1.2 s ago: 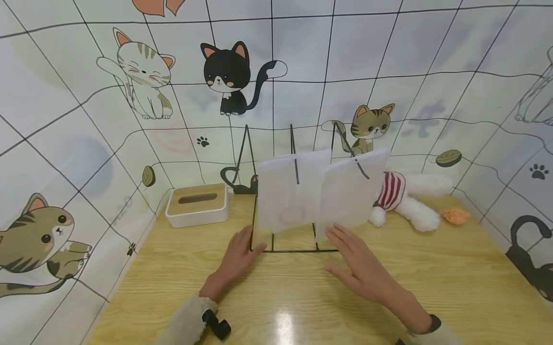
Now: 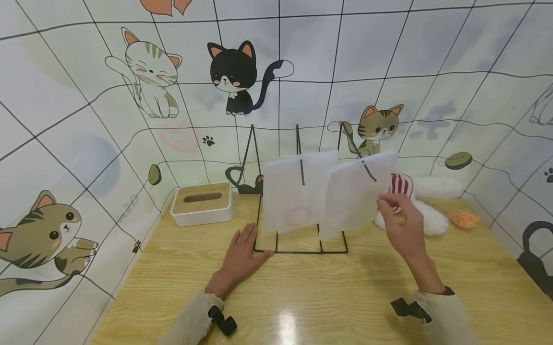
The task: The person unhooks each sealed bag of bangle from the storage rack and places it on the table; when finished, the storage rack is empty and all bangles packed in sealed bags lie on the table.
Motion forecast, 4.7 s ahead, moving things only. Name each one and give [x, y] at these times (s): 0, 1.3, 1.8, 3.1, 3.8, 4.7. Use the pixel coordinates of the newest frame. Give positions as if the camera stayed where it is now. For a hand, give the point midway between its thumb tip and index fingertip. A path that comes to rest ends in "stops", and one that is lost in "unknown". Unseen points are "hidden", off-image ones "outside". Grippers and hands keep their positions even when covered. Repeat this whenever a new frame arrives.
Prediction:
translucent sealed bag with no visible bangle: [354, 196] [357, 195] [359, 195] [355, 192] [361, 199] [367, 208]
right hand: [384, 201] [397, 174] [401, 173] [396, 180] [405, 176] [412, 179]

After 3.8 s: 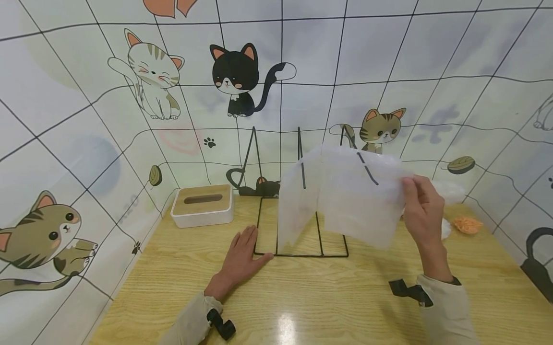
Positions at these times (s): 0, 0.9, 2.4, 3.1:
translucent sealed bag with no visible bangle: [363, 203] [369, 212] [380, 220] [387, 220]
right hand: [407, 180] [414, 183] [428, 188] [444, 189]

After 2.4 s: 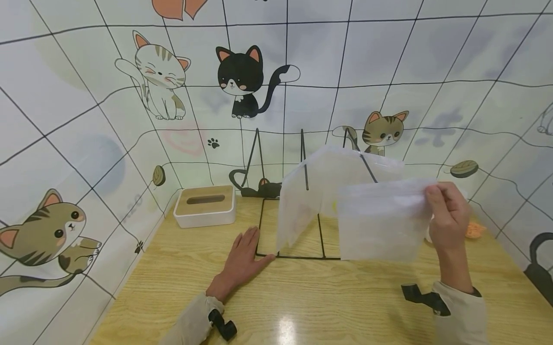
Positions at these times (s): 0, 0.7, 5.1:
right hand: [432, 190] [448, 191] unknown

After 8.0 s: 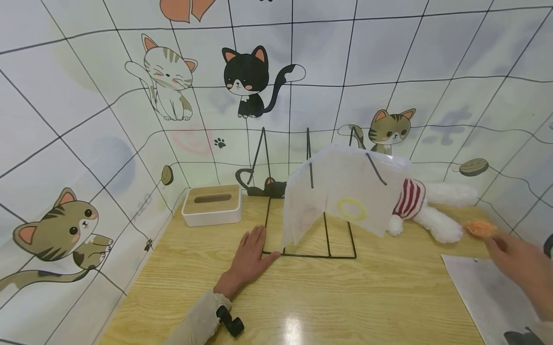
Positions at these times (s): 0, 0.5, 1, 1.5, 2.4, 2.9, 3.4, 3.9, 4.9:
sealed bag with yellow bangle: [364, 190] [364, 190] [364, 190] [363, 190] [365, 193] [368, 198] [371, 206] [377, 217] [385, 231]

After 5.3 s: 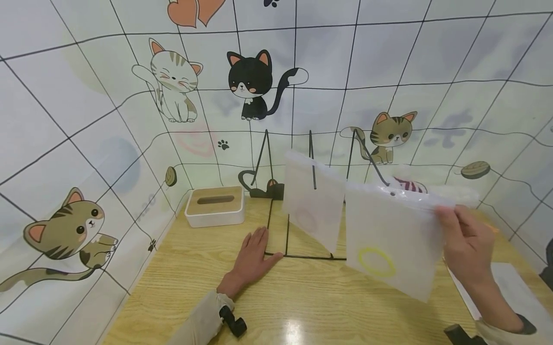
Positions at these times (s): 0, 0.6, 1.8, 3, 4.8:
sealed bag with yellow bangle: [394, 239] [410, 257] [420, 270] [404, 291] hidden
right hand: [441, 214] [459, 225] [458, 223] [428, 247] unknown

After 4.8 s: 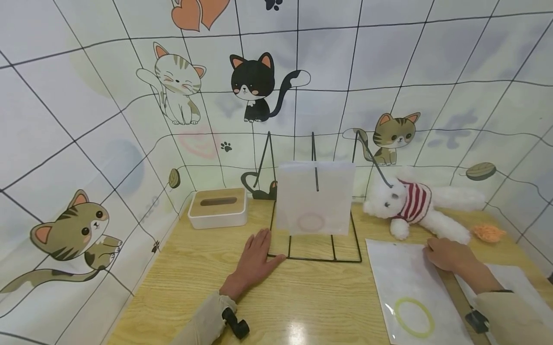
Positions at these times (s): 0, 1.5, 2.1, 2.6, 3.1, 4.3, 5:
sealed bag with pink bangle: [314, 198] [314, 198] [314, 198] [314, 198] [311, 201] [319, 211] [317, 237]

